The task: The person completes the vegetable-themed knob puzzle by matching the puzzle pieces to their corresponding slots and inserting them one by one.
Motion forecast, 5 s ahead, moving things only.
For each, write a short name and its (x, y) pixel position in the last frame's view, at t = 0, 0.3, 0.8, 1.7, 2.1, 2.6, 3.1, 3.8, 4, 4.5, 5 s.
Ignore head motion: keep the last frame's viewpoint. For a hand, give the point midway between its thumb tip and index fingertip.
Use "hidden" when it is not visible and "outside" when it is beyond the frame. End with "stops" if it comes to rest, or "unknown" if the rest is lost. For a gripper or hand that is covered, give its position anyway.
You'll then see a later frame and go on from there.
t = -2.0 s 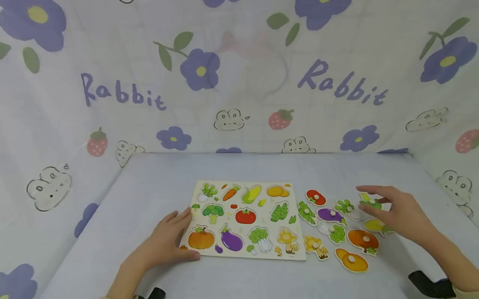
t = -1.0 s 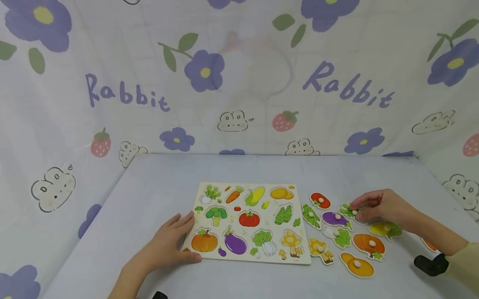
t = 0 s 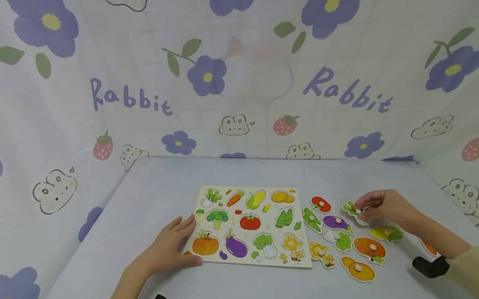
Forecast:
white radish puzzle piece: (355, 212) (343, 204) (275, 201) (211, 199) stops
right hand: (348, 206) (336, 198) (276, 194) (224, 190) (219, 192) (215, 192) (216, 192) (216, 192) (217, 192) (217, 192) (228, 188)

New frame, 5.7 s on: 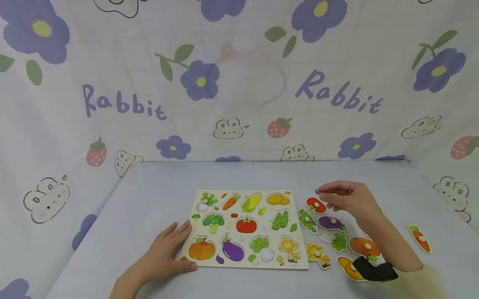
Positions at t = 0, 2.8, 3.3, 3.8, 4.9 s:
orange carrot puzzle piece: (419, 238) hidden hidden (411, 228) (315, 237)

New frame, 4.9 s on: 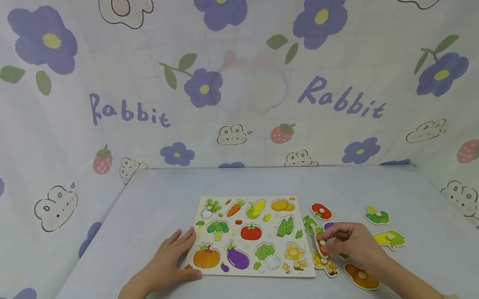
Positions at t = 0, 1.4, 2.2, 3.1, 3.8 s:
orange carrot puzzle piece: (321, 243) (234, 209) stops
right hand: (317, 232) (239, 202) stops

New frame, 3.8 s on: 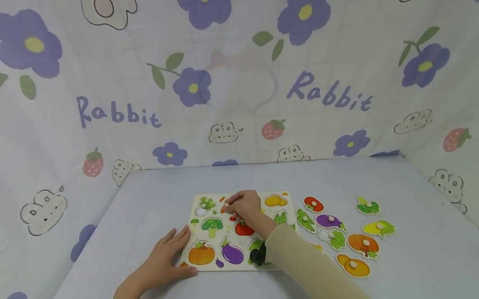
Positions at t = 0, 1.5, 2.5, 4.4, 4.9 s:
yellow corn puzzle piece: (378, 228) (378, 228) (378, 228) (378, 221) (348, 210)
right hand: (231, 200) (260, 186) (365, 208) (368, 214) (341, 203)

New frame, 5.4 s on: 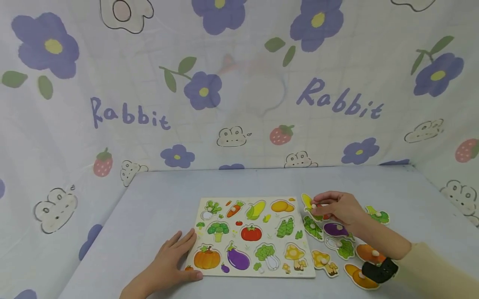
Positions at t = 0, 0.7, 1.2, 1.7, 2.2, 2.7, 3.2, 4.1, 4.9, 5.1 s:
yellow corn puzzle piece: (311, 207) (268, 206) (258, 211) stops
right hand: (308, 200) (270, 199) (262, 203) (257, 202) (257, 203) (257, 202) (257, 202) (257, 202) (258, 206) (263, 211)

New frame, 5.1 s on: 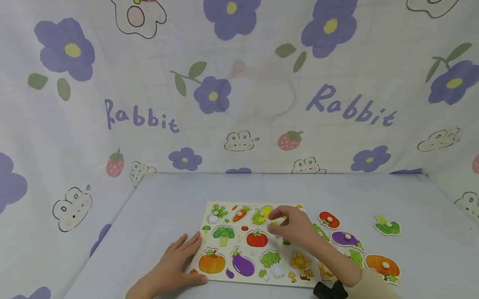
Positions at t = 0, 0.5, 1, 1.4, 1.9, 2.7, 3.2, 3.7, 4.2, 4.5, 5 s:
golden potato puzzle piece: hidden hidden (370, 288) (370, 288) (370, 288) (370, 288) (365, 281) (330, 248) (300, 218) (291, 215) (288, 213)
right hand: (270, 217) (305, 208) (334, 210) (362, 235) (361, 266) (359, 274) (355, 266) (326, 237) (299, 209) (292, 207) (290, 205)

